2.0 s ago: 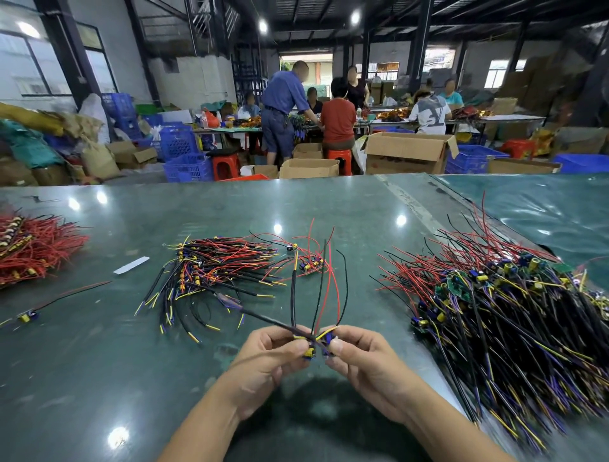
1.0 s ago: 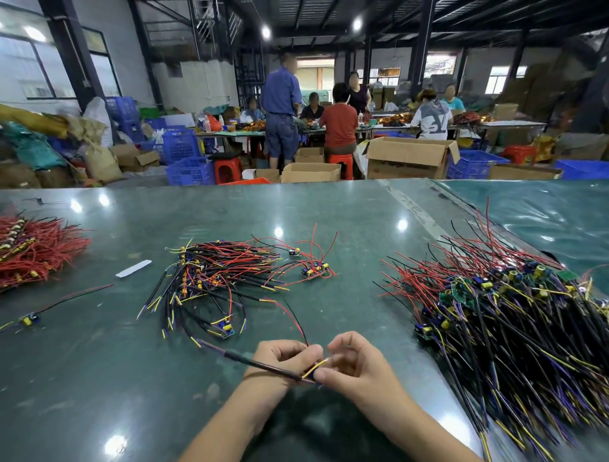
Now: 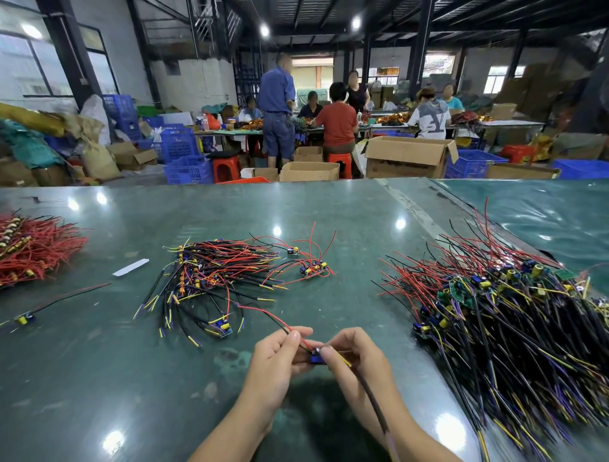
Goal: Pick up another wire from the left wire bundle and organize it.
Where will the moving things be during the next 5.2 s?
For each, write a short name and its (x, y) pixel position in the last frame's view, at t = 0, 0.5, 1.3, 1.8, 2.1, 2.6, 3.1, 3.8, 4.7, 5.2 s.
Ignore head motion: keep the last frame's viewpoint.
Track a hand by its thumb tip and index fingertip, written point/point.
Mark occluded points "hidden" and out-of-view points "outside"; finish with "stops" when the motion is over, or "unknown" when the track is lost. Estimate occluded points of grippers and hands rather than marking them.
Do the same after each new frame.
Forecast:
small circuit board with wires: (317, 356) (308, 362) (312, 372) (325, 363) (327, 348) (314, 347) (307, 344) (311, 346) (307, 354) (304, 350)
left hand: (297, 332)/(313, 334) (256, 317)/(275, 319) (234, 304)/(249, 304) (241, 309)/(254, 316) (252, 307)/(275, 301) (309, 337)/(322, 339) (302, 332)/(314, 335) (302, 336)/(314, 337) (319, 352)/(316, 344) (318, 352)/(318, 345)
right hand: (319, 353)/(328, 352) (312, 362)/(308, 357) (315, 370)/(310, 365) (327, 361)/(324, 359) (331, 347)/(328, 339) (328, 349)/(325, 334) (329, 351)/(336, 348) (337, 353)/(343, 347) (333, 361)/(338, 350) (332, 358)/(339, 348)

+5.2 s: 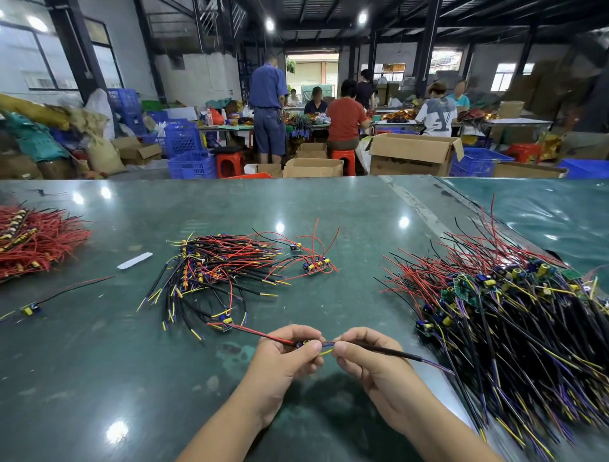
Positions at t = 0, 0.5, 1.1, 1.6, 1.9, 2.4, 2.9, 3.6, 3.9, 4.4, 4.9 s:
small circuit board with wires: (306, 345) (293, 339) (285, 340) (283, 336) (290, 338) (283, 337) (290, 341) (293, 355) (381, 299) hidden hidden
left hand: (320, 347)/(320, 340) (306, 337)/(305, 330) (299, 337)/(297, 330) (296, 334)/(294, 326) (304, 338)/(304, 328) (296, 338)/(296, 329) (302, 342)/(303, 331) (308, 347)/(309, 339) (290, 326)/(290, 309) (267, 323)/(271, 313) (260, 324)/(266, 314)
right hand: (334, 353)/(341, 343) (353, 324)/(340, 328) (383, 313)/(364, 334) (383, 308)/(361, 334) (388, 302)/(368, 324) (364, 317)/(354, 342) (346, 332)/(329, 344) (318, 350)/(311, 322) (400, 320)/(404, 309) (386, 333)/(408, 309) (412, 326)/(418, 304)

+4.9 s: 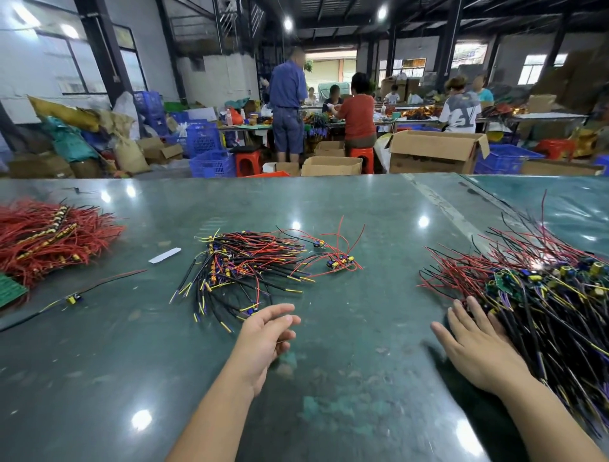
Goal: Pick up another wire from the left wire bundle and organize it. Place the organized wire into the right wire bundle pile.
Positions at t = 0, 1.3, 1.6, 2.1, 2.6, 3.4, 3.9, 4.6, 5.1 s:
small circuit board with wires: (251, 311) (296, 301) (367, 349) (386, 318) (369, 346) (351, 338) (341, 334) (341, 331) (345, 325)
left hand: (289, 318)/(295, 309) (298, 313)/(292, 301) (361, 360)/(372, 342) (339, 326)/(347, 322) (356, 342)/(357, 317) (333, 331)/(340, 329) (333, 320)/(344, 327) (331, 327)/(344, 322) (317, 310)/(341, 312)
right hand: (442, 326)/(448, 304) (370, 351)/(359, 345) (367, 332)/(354, 330) (393, 317)/(380, 312) (370, 330)/(367, 336) (366, 325)/(363, 334) (377, 323)/(371, 329) (361, 338)/(366, 337) (373, 328)/(380, 326)

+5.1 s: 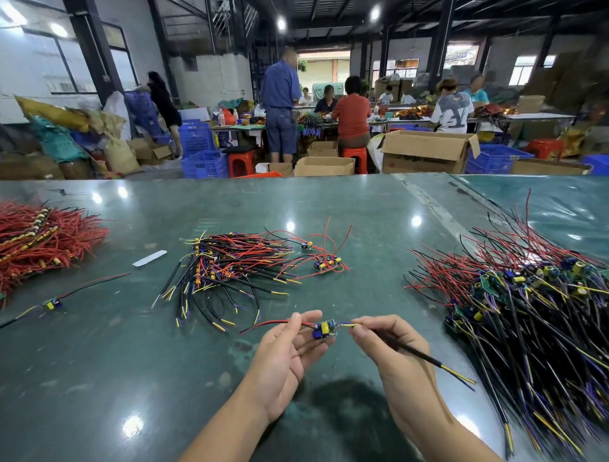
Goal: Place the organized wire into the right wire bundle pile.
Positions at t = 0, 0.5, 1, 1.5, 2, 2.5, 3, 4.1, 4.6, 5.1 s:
small circuit board with wires: (324, 329) (340, 322) (341, 320) (345, 320) (330, 326) (326, 334) (314, 334) (302, 334) (293, 330) (301, 332)
left hand: (298, 314)/(322, 315) (286, 309)/(298, 323) (281, 312)/(299, 308) (259, 302)/(267, 295) (242, 296)/(253, 290) (323, 335)/(327, 327) (309, 325)/(316, 325) (316, 332)/(317, 324) (307, 330)/(306, 324) (309, 328)/(312, 321)
right hand: (353, 332)/(359, 329) (370, 321)/(373, 320) (373, 321)/(374, 320) (376, 323)/(377, 322) (360, 332)/(363, 336) (354, 336)/(359, 338) (340, 356)/(344, 361) (347, 341)/(344, 344) (376, 323)/(356, 326) (407, 311)/(399, 317)

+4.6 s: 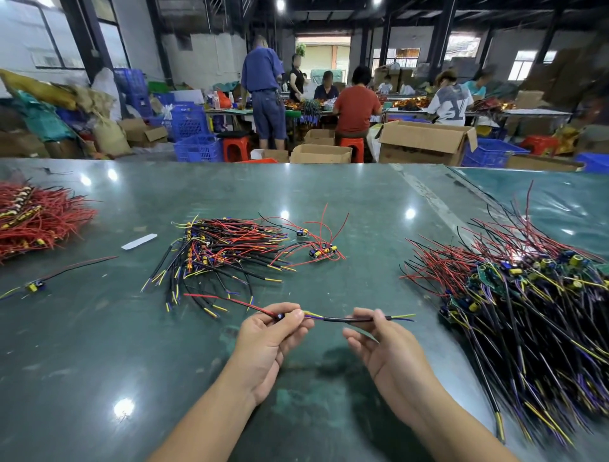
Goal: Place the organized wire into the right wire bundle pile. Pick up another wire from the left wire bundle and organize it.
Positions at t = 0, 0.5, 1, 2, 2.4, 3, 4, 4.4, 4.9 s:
small circuit board with wires: (287, 316) (295, 318) (288, 319) (493, 220) hidden hidden hidden hidden hidden
bundle of wired circuit boards: (213, 251) (213, 251) (213, 251) (213, 251) (213, 251) (213, 251) (226, 275) (218, 275) (217, 293)
small cluster of red-wired boards: (323, 251) (323, 251) (323, 251) (323, 251) (323, 251) (323, 251) (315, 257) (327, 248) (347, 242)
left hand: (302, 317)/(301, 311) (304, 314)/(307, 307) (299, 314)/(301, 308) (291, 307)/(291, 285) (283, 306)/(287, 291) (227, 308)/(235, 307) (236, 279)/(227, 272) (220, 282)/(213, 277) (194, 261)/(178, 245)
right hand: (371, 311)/(352, 314) (404, 300)/(396, 305) (347, 330)/(356, 289) (528, 257)/(511, 257) (419, 284)/(421, 272) (342, 337)/(330, 337) (343, 326)/(329, 316) (311, 270)/(306, 256) (316, 288)/(304, 281)

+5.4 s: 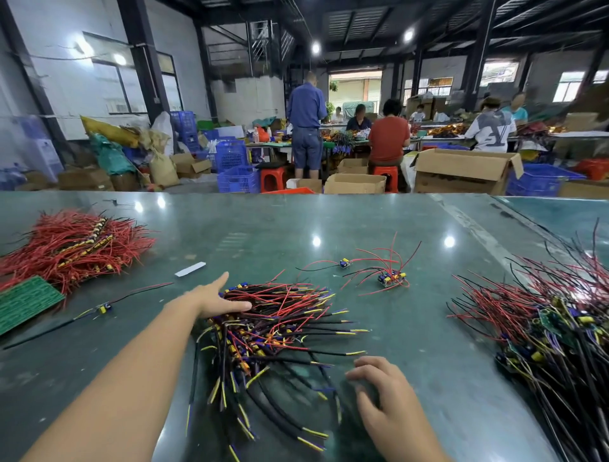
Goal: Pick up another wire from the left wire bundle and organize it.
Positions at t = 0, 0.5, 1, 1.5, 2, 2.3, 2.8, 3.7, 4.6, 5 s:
bundle of wired circuit boards: (266, 329) (278, 334) (303, 342) (329, 332) (351, 338) (355, 340) (384, 348) (279, 287) (286, 298) (286, 298)
section of wired circuit boards: hidden hidden hidden hidden hidden hidden (261, 313) (172, 310) (358, 325) (366, 348)
left hand: (252, 307)/(224, 274) (236, 311)/(237, 320) (251, 319)/(256, 324) (263, 325)/(282, 326) (275, 334)/(296, 329) (276, 336)/(298, 332) (241, 322)/(259, 319) (155, 320)/(164, 313) (356, 343)/(351, 322) (354, 348)/(356, 335)
right hand: (358, 389)/(342, 385) (378, 383)/(358, 374) (361, 392)/(342, 378) (378, 364)/(404, 370) (394, 360)/(381, 357) (396, 360)/(388, 359) (399, 358)/(396, 361) (274, 288)/(278, 289) (400, 339)/(393, 337) (399, 345)/(385, 343)

